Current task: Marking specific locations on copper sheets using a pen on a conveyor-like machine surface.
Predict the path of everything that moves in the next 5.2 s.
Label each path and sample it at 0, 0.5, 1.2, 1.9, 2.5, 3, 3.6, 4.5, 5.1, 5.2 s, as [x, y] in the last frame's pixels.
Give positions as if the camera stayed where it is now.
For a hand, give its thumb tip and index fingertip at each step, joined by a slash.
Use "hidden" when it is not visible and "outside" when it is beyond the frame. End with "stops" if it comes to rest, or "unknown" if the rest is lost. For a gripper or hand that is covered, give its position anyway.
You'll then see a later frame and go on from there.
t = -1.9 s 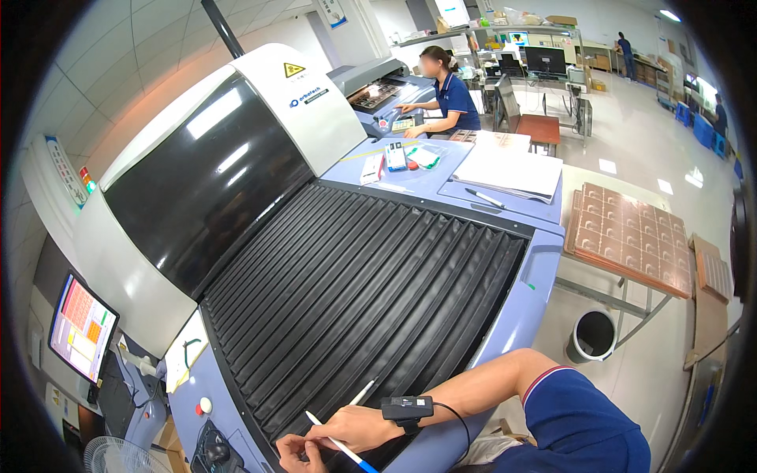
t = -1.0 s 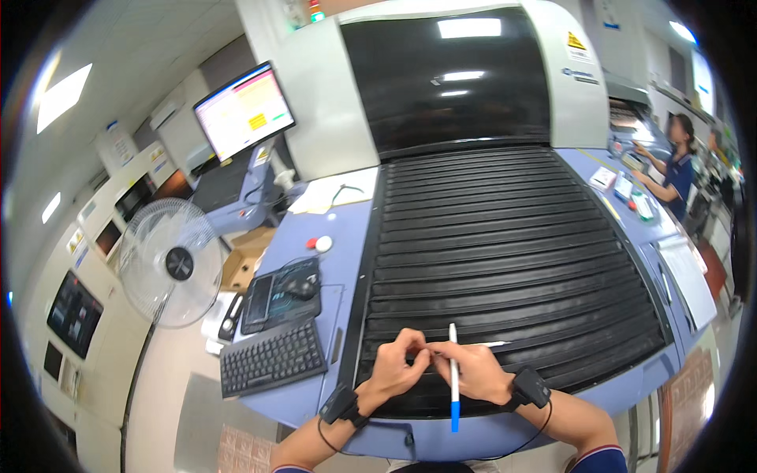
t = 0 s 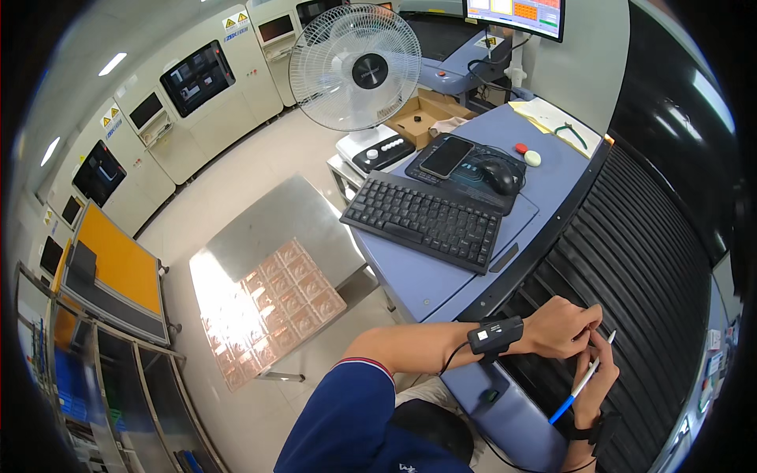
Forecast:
white pen with blue cap: [583, 381] [587, 381] [592, 380] [597, 377] [647, 375] [631, 360] hidden [607, 372] [608, 368] [604, 360]
patterned copper sheet: hidden hidden hidden hidden [651, 218] [635, 292] hidden [638, 299] stops
left hand: [586, 332]/[588, 325] [589, 334]/[591, 326] [590, 334]/[592, 325] [592, 332]/[592, 324] [595, 313]/[593, 311] [571, 298]/[570, 262] [594, 341]/[620, 293] [551, 311]/[557, 269] [495, 274]/[495, 251] [569, 329]/[576, 309]
right hand: [585, 348]/[593, 330] [590, 347]/[595, 333] [594, 344]/[598, 331] [601, 340]/[603, 328] [658, 343]/[672, 330] [632, 346]/[642, 335] unknown

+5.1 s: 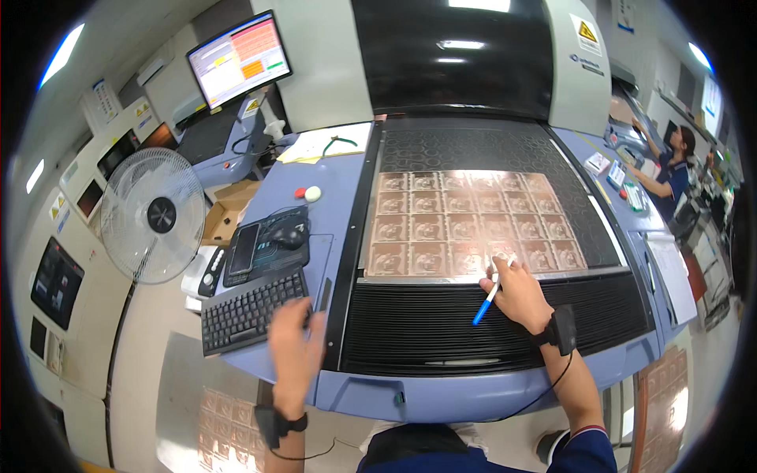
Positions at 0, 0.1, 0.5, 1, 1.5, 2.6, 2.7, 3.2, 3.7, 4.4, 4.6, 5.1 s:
white pen with blue cap: [493, 292] [480, 293] [480, 316] [488, 318] stops
left hand: [319, 317]/[308, 301] [409, 307]/[403, 288] [456, 296]/[454, 286] [454, 293]/[448, 289] stops
right hand: [481, 281]/[496, 269] [463, 286]/[471, 267] [463, 292]/[459, 281] [468, 291]/[464, 285] stops

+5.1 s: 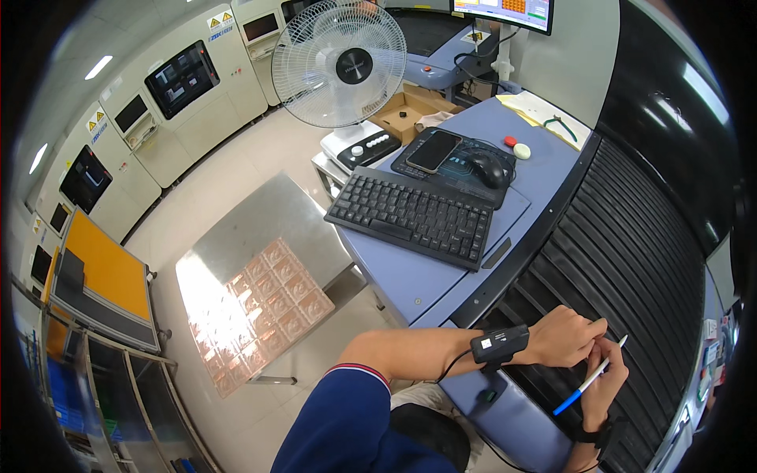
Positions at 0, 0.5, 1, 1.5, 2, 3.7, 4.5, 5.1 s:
white pen with blue cap: [591, 378] [591, 379] [592, 377] [613, 375] [610, 377] [613, 376] [630, 365] [590, 397]
patterned copper sheet: hidden hidden hidden hidden hidden hidden [651, 275] [625, 300]
left hand: [589, 342]/[588, 335] [590, 342]/[589, 335] [588, 344]/[588, 334] [591, 337]/[592, 330] [587, 330]/[586, 323] [574, 291]/[574, 284] [558, 275]/[559, 235] [552, 335]/[555, 282]
right hand: [597, 346]/[596, 343] [597, 347]/[596, 344] [597, 346]/[597, 342] [619, 340]/[618, 333] [615, 348]/[615, 344] [623, 350]/[625, 345] [634, 355]/[648, 337] [583, 383]/[611, 365]

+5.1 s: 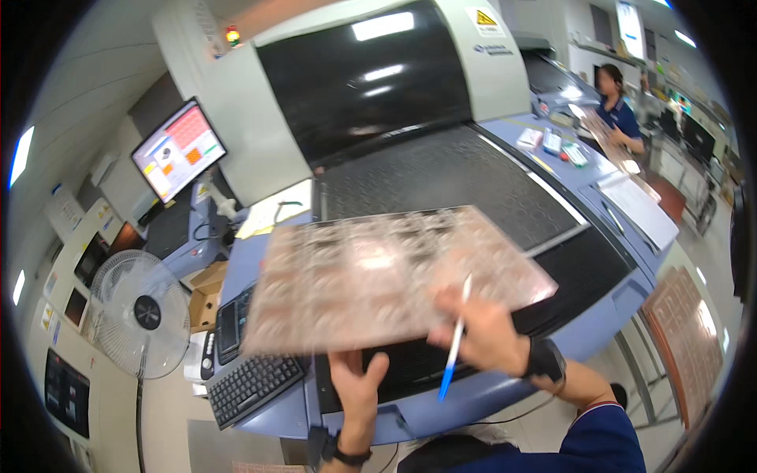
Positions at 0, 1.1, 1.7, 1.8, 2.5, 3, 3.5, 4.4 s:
white pen with blue cap: [457, 338] [510, 330] [511, 336] [515, 334] [672, 312] [660, 366] hidden [587, 222]
patterned copper sheet: [384, 279] [384, 367] [385, 368] [386, 369] outside hidden hidden hidden
patterned copper sheet: [687, 337] [687, 337] [687, 337] [687, 337] [687, 337] [691, 336] hidden [521, 120]
left hand: [372, 355]/[338, 329] [312, 427]/[306, 412] [297, 432]/[301, 419] [293, 437]/[300, 424] outside [300, 402]/[290, 393] [295, 373]/[293, 366] [255, 407]/[268, 405]
right hand: [438, 342]/[441, 308] [483, 347]/[483, 345] [487, 359]/[487, 356] [490, 358]/[490, 356] [668, 283]/[670, 271] [661, 366]/[672, 354] unknown

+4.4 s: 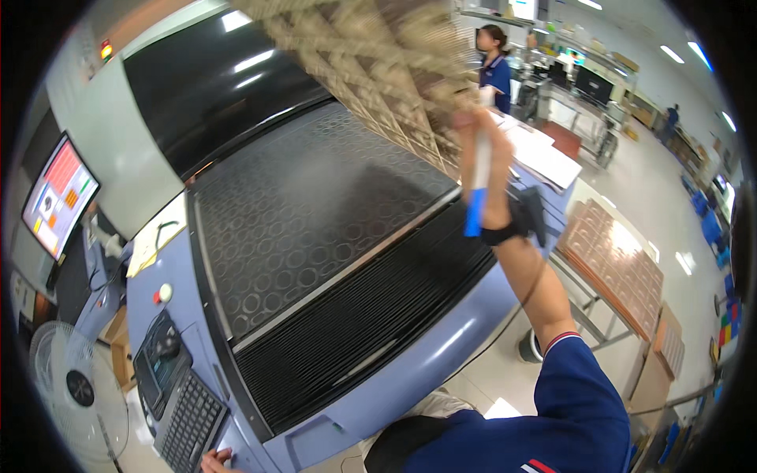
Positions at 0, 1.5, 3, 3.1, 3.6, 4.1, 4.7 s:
white pen with blue cap: [479, 180] [334, 330] [333, 350] [333, 351] [326, 354] [326, 354] [331, 350]
patterned copper sheet: [378, 77] [245, 187] hidden hidden hidden hidden hidden
left hand: [205, 457]/[216, 450] [299, 330]/[291, 318] [295, 336]/[287, 321] [294, 335]/[284, 322] [291, 338]/[281, 335] stops
right hand: [458, 112]/[453, 118] [307, 325]/[288, 305] [308, 343]/[291, 331] [310, 344]/[292, 332] [307, 351]/[289, 340] stops

